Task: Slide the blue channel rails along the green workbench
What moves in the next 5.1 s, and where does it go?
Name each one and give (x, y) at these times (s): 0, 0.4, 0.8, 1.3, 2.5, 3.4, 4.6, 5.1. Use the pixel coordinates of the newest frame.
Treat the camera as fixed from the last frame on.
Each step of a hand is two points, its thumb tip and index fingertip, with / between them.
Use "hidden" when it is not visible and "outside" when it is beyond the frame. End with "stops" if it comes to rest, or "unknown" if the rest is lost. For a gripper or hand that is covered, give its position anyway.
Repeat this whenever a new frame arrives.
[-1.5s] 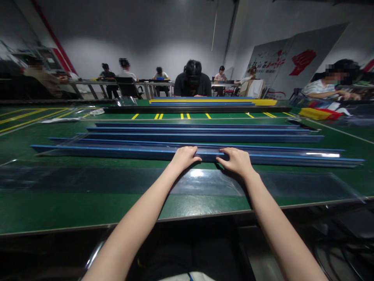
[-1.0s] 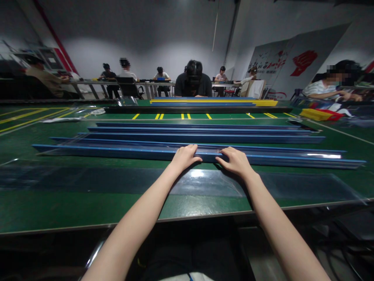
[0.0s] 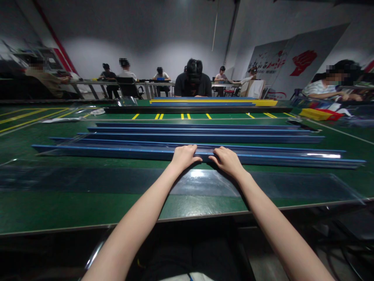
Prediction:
long blue channel rail: (200, 153) (202, 154) (213, 154) (213, 153) (226, 154) stops
right hand: (210, 157)/(214, 157) (212, 156)/(217, 158) (223, 156)/(229, 159) (214, 157)/(217, 157) (226, 155)/(230, 156) (219, 157)/(222, 156) (217, 157)/(217, 154) (218, 157)/(217, 154)

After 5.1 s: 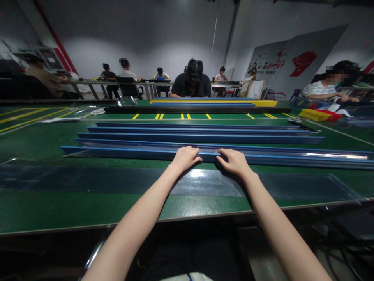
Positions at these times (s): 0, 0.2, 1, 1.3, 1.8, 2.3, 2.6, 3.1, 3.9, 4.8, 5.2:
long blue channel rail: (226, 155) (226, 155) (226, 155) (226, 155) (225, 155) (225, 155) (225, 154) (226, 154) (231, 155) (240, 154) (241, 155)
right hand: (218, 157)/(217, 154) (218, 157)/(217, 154) (218, 157)/(216, 152) (218, 157)/(216, 152) (218, 157)/(216, 152) (218, 157)/(216, 152) (218, 157)/(216, 152) (213, 157)/(216, 156) (220, 155)/(224, 158) (229, 155)/(232, 157) (218, 157)/(225, 158)

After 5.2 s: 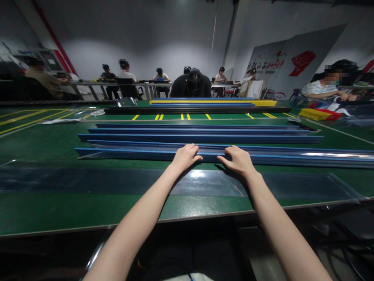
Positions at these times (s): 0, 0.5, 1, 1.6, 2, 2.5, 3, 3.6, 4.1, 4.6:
long blue channel rail: (241, 155) (241, 155) (252, 156) stops
right hand: (218, 157)/(225, 158) (213, 156)/(220, 157) (225, 156)/(231, 158) (216, 157)/(222, 157) (216, 157)/(220, 157) (215, 158)/(216, 154) (215, 159)/(216, 155) (215, 159)/(214, 154) stops

